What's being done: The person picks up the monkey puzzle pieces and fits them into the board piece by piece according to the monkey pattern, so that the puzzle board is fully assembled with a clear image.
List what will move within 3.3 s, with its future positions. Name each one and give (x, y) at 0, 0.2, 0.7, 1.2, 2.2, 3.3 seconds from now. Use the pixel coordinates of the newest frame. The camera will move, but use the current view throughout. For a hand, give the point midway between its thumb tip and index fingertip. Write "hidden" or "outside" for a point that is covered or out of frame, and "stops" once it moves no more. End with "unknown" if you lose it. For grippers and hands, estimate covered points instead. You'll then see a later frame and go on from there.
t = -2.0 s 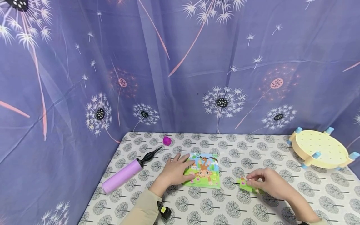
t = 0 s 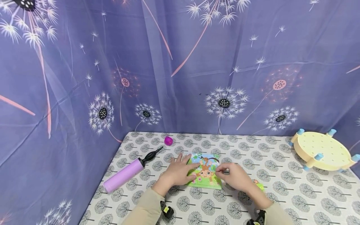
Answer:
green and orange monkey puzzle piece: (259, 185) (259, 185) (259, 186) (259, 186) (234, 179) hidden
left hand: (201, 170) (202, 170) (206, 170) (211, 170) (210, 170) unknown
right hand: (217, 174) (226, 175) (254, 185) (257, 188) (237, 176) unknown

